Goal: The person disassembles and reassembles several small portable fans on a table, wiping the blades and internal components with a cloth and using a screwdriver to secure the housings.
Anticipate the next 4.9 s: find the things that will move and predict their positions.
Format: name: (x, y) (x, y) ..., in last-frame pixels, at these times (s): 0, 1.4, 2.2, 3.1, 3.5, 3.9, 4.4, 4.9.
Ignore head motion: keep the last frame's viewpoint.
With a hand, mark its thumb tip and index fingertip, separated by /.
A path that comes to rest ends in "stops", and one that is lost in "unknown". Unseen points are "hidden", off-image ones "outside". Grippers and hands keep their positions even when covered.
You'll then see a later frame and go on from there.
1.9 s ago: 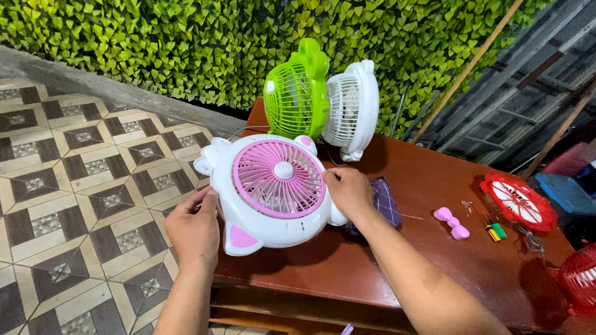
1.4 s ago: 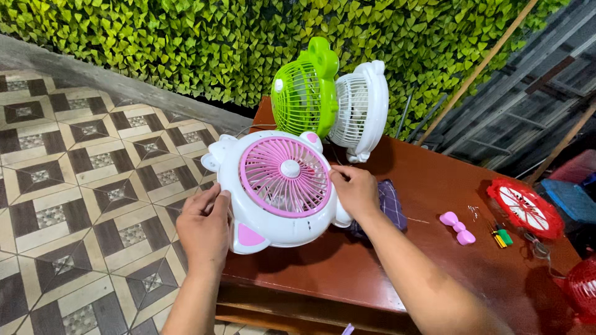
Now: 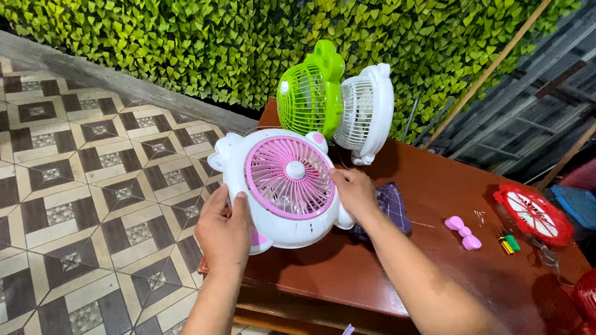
white and pink cat-shaped fan: (283, 189) (278, 188) (272, 192) (287, 189) (303, 217) (320, 193) (329, 189) (308, 216)
left hand: (241, 195)/(227, 184) (238, 190)/(225, 182) (226, 192)/(218, 185) (256, 180)/(275, 141) (301, 210)/(305, 166) (314, 183)/(298, 154) (337, 159)/(309, 164) (274, 207)/(275, 192)
right hand: (333, 172)/(331, 173) (329, 169)/(317, 175) (321, 186)/(314, 178) (334, 191)/(314, 198) (343, 206)/(332, 217) (373, 193)/(347, 188) (364, 191)/(347, 186) (347, 186)/(328, 193)

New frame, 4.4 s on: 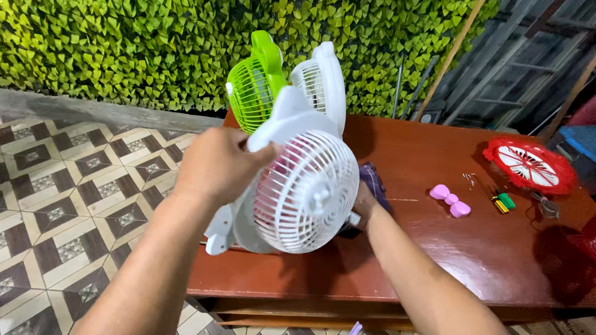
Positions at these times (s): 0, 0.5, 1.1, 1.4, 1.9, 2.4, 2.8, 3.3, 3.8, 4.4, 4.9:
white and pink cat-shaped fan: (291, 182) (278, 212) (280, 204) (280, 194) (308, 186) (310, 184) (351, 181) (365, 182) (312, 173) (284, 178) (328, 202)
left hand: (278, 153)/(254, 163) (230, 212)/(234, 196) (234, 222)/(232, 204) (236, 202)/(232, 185) (296, 176)/(287, 158) (294, 170)/(283, 149) (349, 162)/(330, 141) (361, 163)/(349, 156) (308, 155)/(285, 139) (296, 144)/(299, 125) (381, 161)/(377, 150)
right hand: (334, 177)/(317, 174) (318, 174)/(301, 184) (320, 178)/(304, 188) (319, 176)/(301, 181) (330, 181)/(317, 184) (433, 185)/(432, 182) (459, 194)/(462, 192) (458, 199)/(457, 198) (443, 165)/(441, 157) (363, 145)/(355, 145) (395, 208)/(385, 197)

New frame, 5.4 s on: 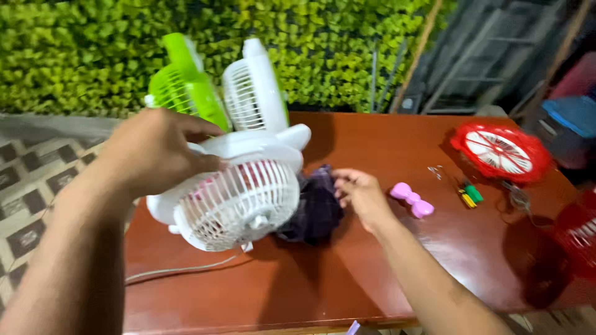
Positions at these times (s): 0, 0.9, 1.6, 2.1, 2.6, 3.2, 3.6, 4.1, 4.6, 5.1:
white and pink cat-shaped fan: (233, 189) (335, 222) (334, 209) (317, 201) (329, 224) (355, 222) (352, 235) (365, 229) (382, 235) (378, 238)
left hand: (226, 167)/(218, 134) (372, 195)/(382, 173) (385, 190)/(392, 166) (276, 174)/(268, 153) (290, 180)/(277, 182) (320, 174)/(313, 182) (422, 218)/(403, 161) (425, 215)/(408, 191) (429, 192)/(432, 179) (423, 189)/(424, 186)
right hand: (339, 183)/(331, 175) (396, 210)/(381, 185) (383, 211)/(375, 203) (379, 208)/(364, 198) (391, 226)/(376, 224) (414, 220)/(405, 228) (406, 223)/(403, 237) (434, 215)/(428, 195) (415, 190)/(410, 151) (429, 180)/(401, 153)

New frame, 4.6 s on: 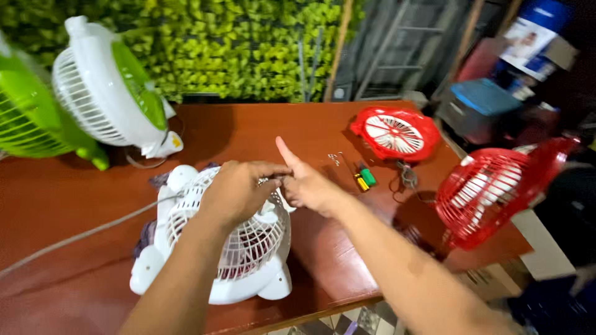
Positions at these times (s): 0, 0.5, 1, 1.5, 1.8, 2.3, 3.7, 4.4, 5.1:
yellow and black screwdriver: (360, 181) (360, 181) (360, 181) (360, 181) (360, 181) (360, 181) (360, 181) (372, 181) (323, 200)
small metal screw: hidden (274, 180) (277, 176) (293, 232) (289, 235) hidden hidden hidden hidden
left hand: (279, 185)/(286, 170) (275, 181)/(280, 178) (273, 174)/(271, 175) (266, 198)/(270, 181) (268, 197)/(272, 184) (266, 198)/(274, 187) (270, 197)/(274, 182) stops
right hand: (281, 183)/(281, 142) (275, 172)/(266, 145) (282, 178)/(283, 171) (298, 228)/(300, 223) (294, 236)/(299, 228) (292, 234)/(293, 226) (317, 223)/(305, 215) (377, 183)/(371, 176) (329, 196)/(322, 196)

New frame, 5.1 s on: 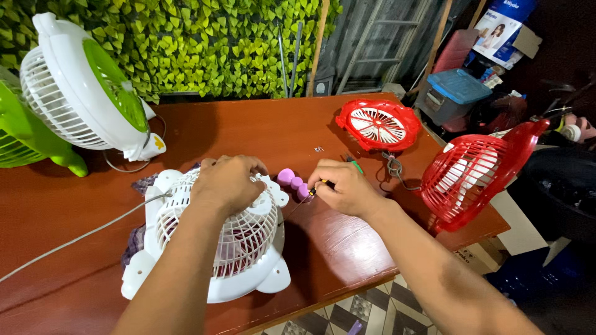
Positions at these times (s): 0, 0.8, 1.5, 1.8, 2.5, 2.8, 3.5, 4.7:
yellow and black screwdriver: (315, 190) (298, 191) (295, 198) (298, 188) (293, 188) (295, 187) (297, 193) (282, 204)
right hand: (320, 185)/(314, 186) (292, 198)/(297, 184) (290, 193)/(298, 179) (290, 197)/(298, 184) (290, 200)/(291, 178) (288, 198)/(292, 183) (295, 205)/(296, 185) (288, 203)/(303, 195)

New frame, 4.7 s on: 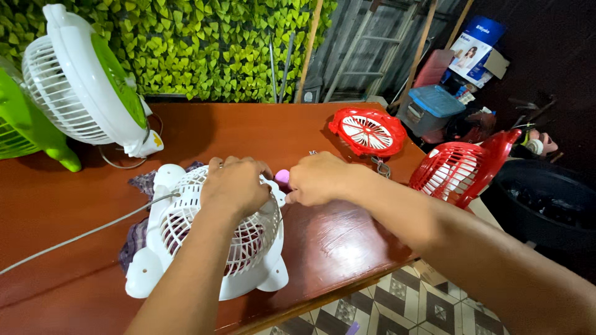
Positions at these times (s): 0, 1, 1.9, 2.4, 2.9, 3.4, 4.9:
white and pink cat-shaped fan: (222, 231) (221, 232) (220, 231) (220, 232) (222, 232) (224, 233) (119, 222)
yellow and black screwdriver: (286, 204) hidden hidden hidden (295, 212) (344, 206) (347, 213)
left hand: (264, 192)/(269, 181) (266, 190)/(271, 180) (264, 191)/(269, 181) (263, 191)/(269, 180) (268, 191)/(269, 182) (266, 192)/(267, 183) (193, 175)/(170, 152)
right hand: (292, 203)/(306, 196) (294, 211)/(290, 207) (294, 208)/(293, 205) (300, 213)/(297, 206) (301, 207)/(303, 206) (333, 211)/(334, 203) (274, 173)/(278, 152)

